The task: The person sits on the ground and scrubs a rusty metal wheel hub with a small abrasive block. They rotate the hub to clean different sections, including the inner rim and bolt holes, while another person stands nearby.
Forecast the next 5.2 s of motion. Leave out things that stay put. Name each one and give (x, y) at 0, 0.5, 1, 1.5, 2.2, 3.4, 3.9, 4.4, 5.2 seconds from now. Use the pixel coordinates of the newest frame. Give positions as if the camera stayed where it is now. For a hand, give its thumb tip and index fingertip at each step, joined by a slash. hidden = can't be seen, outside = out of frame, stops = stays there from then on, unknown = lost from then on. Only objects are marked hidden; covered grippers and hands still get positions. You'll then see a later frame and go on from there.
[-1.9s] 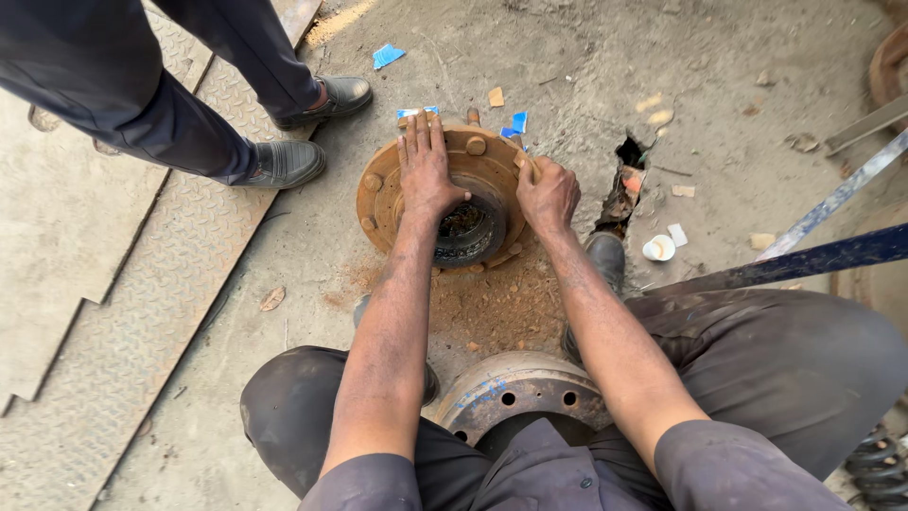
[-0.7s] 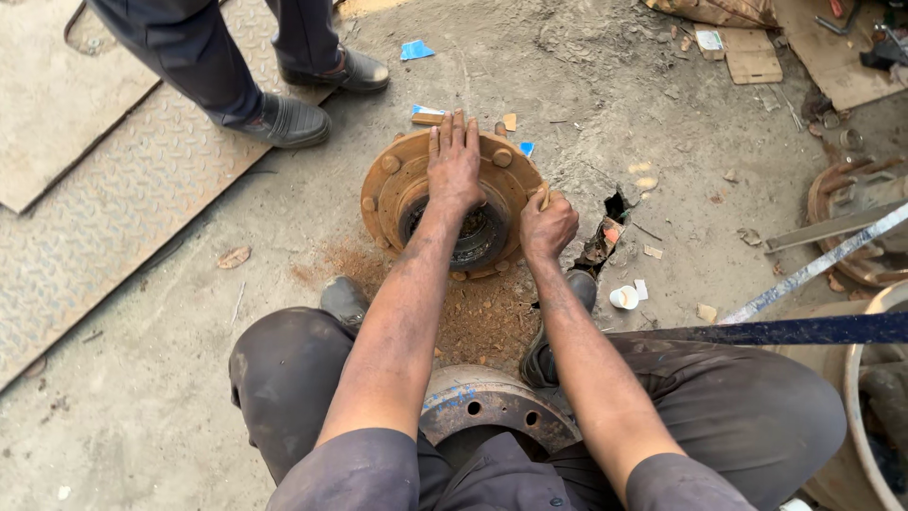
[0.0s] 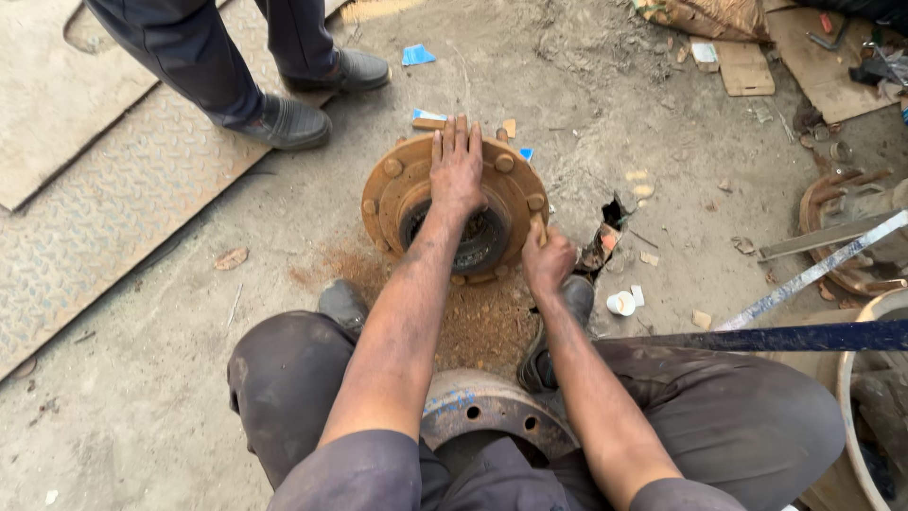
rusty metal wheel hub: (454, 207) (454, 204) (454, 205) (458, 203) (461, 205) (471, 204) (467, 202) (470, 204) (477, 204)
small brown abrasive block: (539, 229) (536, 202) (527, 181) (526, 191) (517, 193) (513, 237) (499, 207) (501, 197) (510, 260)
right hand: (537, 223)/(538, 236) (537, 201)/(536, 213) (532, 186)/(527, 200) (529, 196)/(523, 206) (520, 196)/(516, 214) (517, 243)/(510, 259) (506, 204)/(501, 209) (509, 203)/(502, 217) (514, 260)/(502, 268)

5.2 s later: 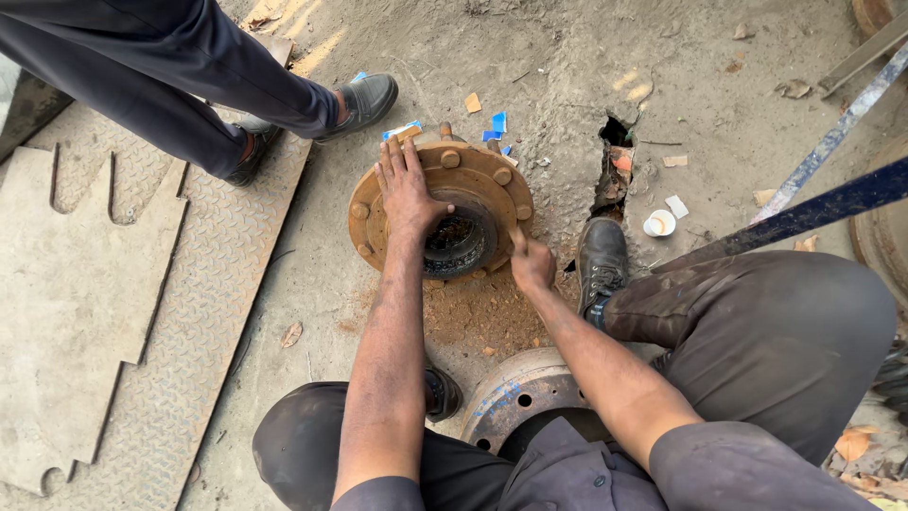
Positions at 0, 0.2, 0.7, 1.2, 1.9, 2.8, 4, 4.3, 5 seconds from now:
rusty metal wheel hub: (441, 210) (439, 210) (440, 211) (437, 212) (431, 213) (436, 213) (429, 199) (449, 190) (398, 193)
small brown abrasive block: (516, 236) (510, 225) (520, 237) (521, 210) (514, 193) (516, 228) hidden hidden hidden
left hand: (454, 213)/(403, 138) (453, 213)/(402, 140) (451, 214)/(401, 140) (448, 211)/(398, 138) (448, 213)/(398, 138) (448, 213)/(396, 140) (432, 196)/(384, 124) (468, 172)/(430, 117) (540, 168)/(514, 113)
right hand: (519, 235)/(514, 247) (514, 229)/(511, 248) (523, 240)/(523, 263) (518, 214)/(521, 232) (514, 200)/(510, 217) (515, 222)/(518, 255) (476, 204)/(470, 190) (485, 146)/(467, 171) (611, 249)/(596, 256)

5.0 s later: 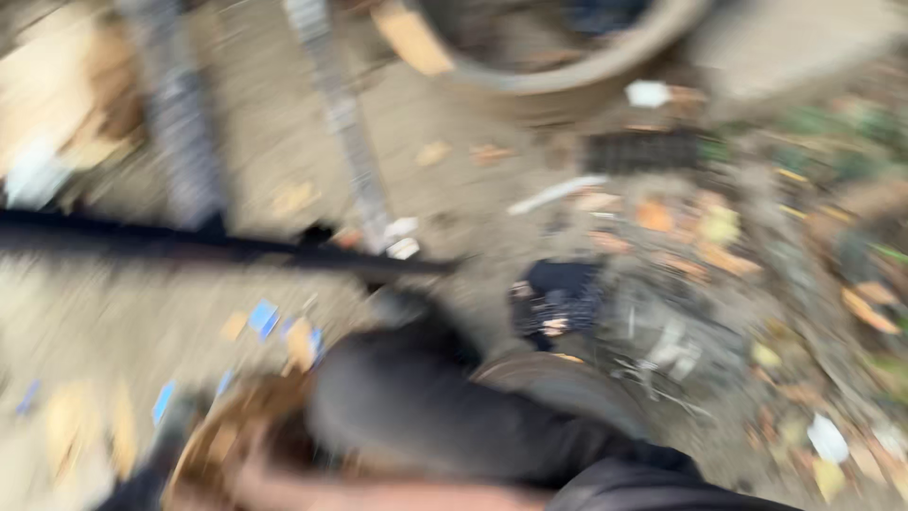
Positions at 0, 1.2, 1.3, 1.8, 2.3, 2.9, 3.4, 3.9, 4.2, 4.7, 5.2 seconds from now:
rusty metal wheel hub: (248, 443) (255, 404) (253, 405) (263, 400) (260, 400) (264, 401) (261, 407) (259, 418) stops
small brown abrasive block: hidden (231, 324) (260, 313) (250, 321) (247, 321) (281, 307) (282, 306) (246, 381) (243, 398) (234, 390) (228, 414)
left hand: (323, 310)/(271, 303) (246, 395)/(162, 405) (247, 399)/(163, 407) (263, 395)/(177, 402) (261, 394)/(175, 404) (262, 398)/(177, 409) (258, 398)/(167, 413) (206, 469)/(206, 467) (244, 429)/(253, 427) (248, 403)/(241, 402) (229, 429)/(224, 422)
right hand: (415, 301)/(415, 314) (238, 326)/(232, 318) (267, 308)/(266, 309) (259, 323)/(256, 317) (257, 323)/(253, 319) (275, 310)/(284, 308) (279, 308)/(270, 299) (252, 380)/(254, 372) (253, 391)/(248, 385) (244, 391)/(236, 394) (234, 401)/(224, 402)

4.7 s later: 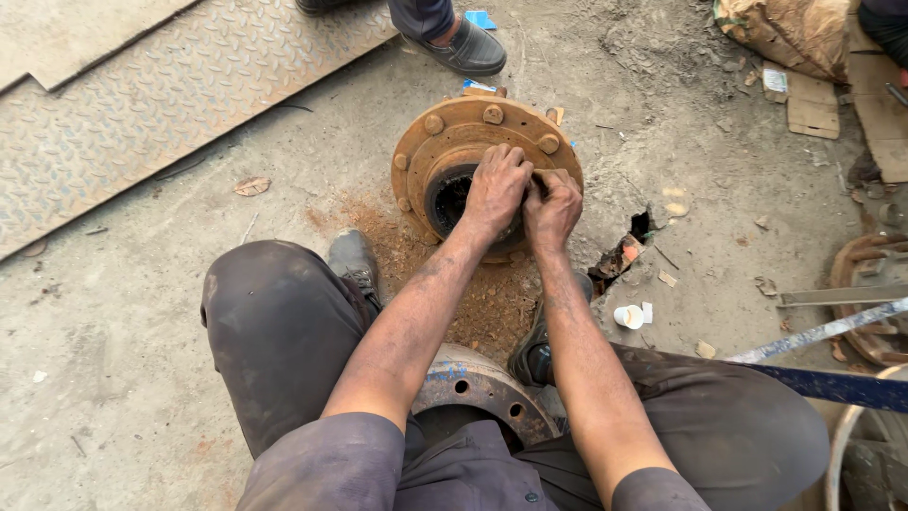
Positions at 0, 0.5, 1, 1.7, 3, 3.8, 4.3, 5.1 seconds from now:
small brown abrasive block: (541, 173) (513, 159) (480, 148) hidden (427, 167) (403, 187) (396, 198) (524, 92)
left hand: (519, 181)/(521, 173) (495, 156)/(502, 151) (478, 153)/(475, 154) (472, 156)/(470, 155) (429, 168)/(429, 167) (407, 188)/(407, 192) (404, 194)/(408, 208) (522, 95)/(515, 108)
right hand: (536, 182)/(536, 175) (528, 170)/(530, 161) (539, 157)/(559, 130) (541, 143)/(547, 118) (545, 134)/(544, 113) (547, 132)/(547, 110) (541, 139)/(544, 114) (587, 196)/(565, 198)

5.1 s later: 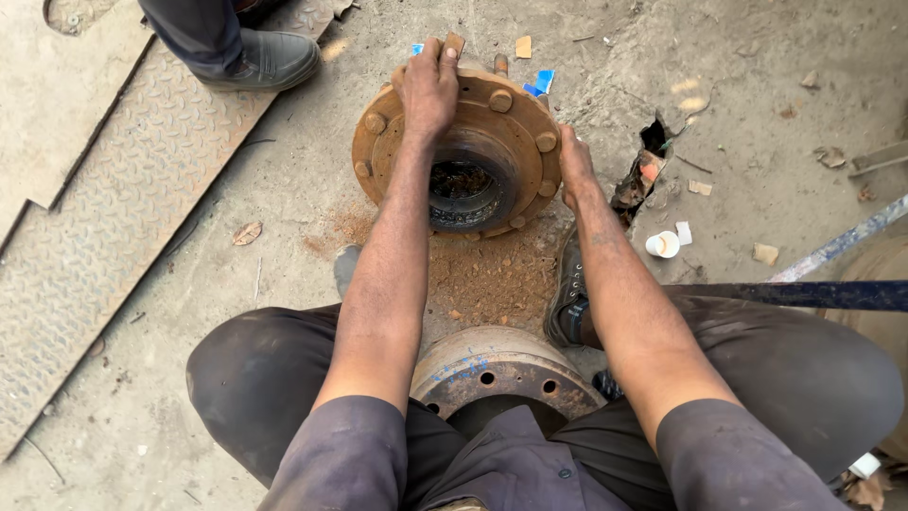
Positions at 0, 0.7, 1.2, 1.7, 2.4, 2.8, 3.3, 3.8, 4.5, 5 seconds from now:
rusty metal wheel hub: (458, 153) (469, 171) (475, 164) (463, 165) (443, 128) (428, 117) (416, 116) (414, 139) (465, 176) (472, 155)
small brown abrasive block: (453, 47) (496, 78) (499, 70) (473, 34) (341, 24) (314, 26) (276, 139) (308, 73) (434, 37) (404, 50)
left hand: (451, 51)/(452, 67) (493, 79)/(482, 93) (493, 74)/(486, 91) (486, 43)/(471, 51) outside/(379, 14) (303, 48)/(314, 53) (278, 136)/(292, 142) (314, 79)/(324, 91) (431, 45)/(434, 57) (413, 62)/(404, 69)
right hand: (564, 129)/(546, 137) (558, 206)/(537, 222) (564, 220)/(546, 218) (541, 207)/(520, 200) (530, 125)/(524, 127) (498, 37)/(494, 44) (440, 16)/(444, 42) (439, 104)/(456, 103) (472, 176)/(476, 196) (539, 102)/(530, 114)

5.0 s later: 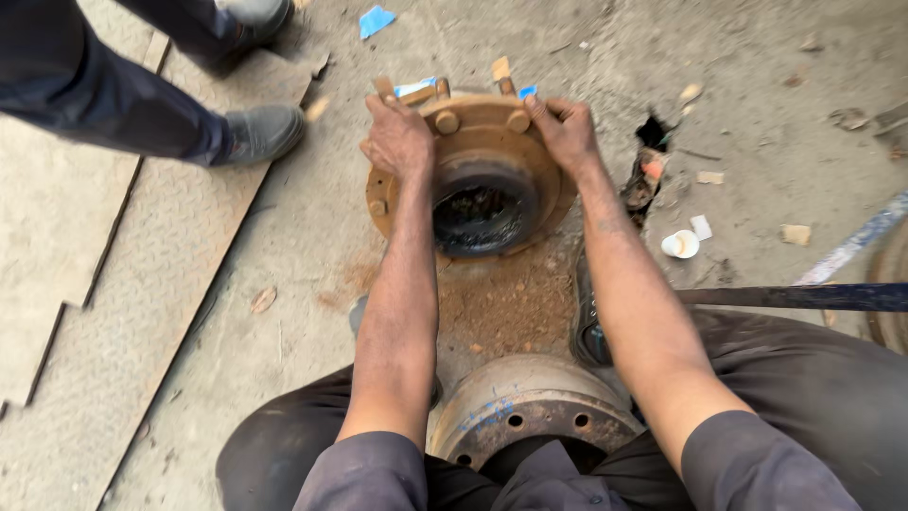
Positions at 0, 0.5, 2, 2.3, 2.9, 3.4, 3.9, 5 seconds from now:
rusty metal wheel hub: (474, 175) (461, 191) (501, 210) stops
small brown abrasive block: (384, 88) (404, 62) (486, 152) (485, 131) (553, 156) (469, 114) (472, 114) hidden
left hand: (395, 97)/(390, 106) (408, 79)/(403, 81) (484, 166)/(480, 156) (483, 145)/(483, 143) (546, 170)/(544, 158) (481, 120)/(479, 114) (480, 126)/(478, 130) (566, 172)/(554, 184)
right hand: (529, 103)/(526, 116) (533, 154)/(538, 165) (609, 126)/(614, 116) (599, 171)/(594, 135) (585, 170)/(586, 132) (584, 158)/(592, 118) (598, 153)/(607, 119) (583, 160)/(604, 140)

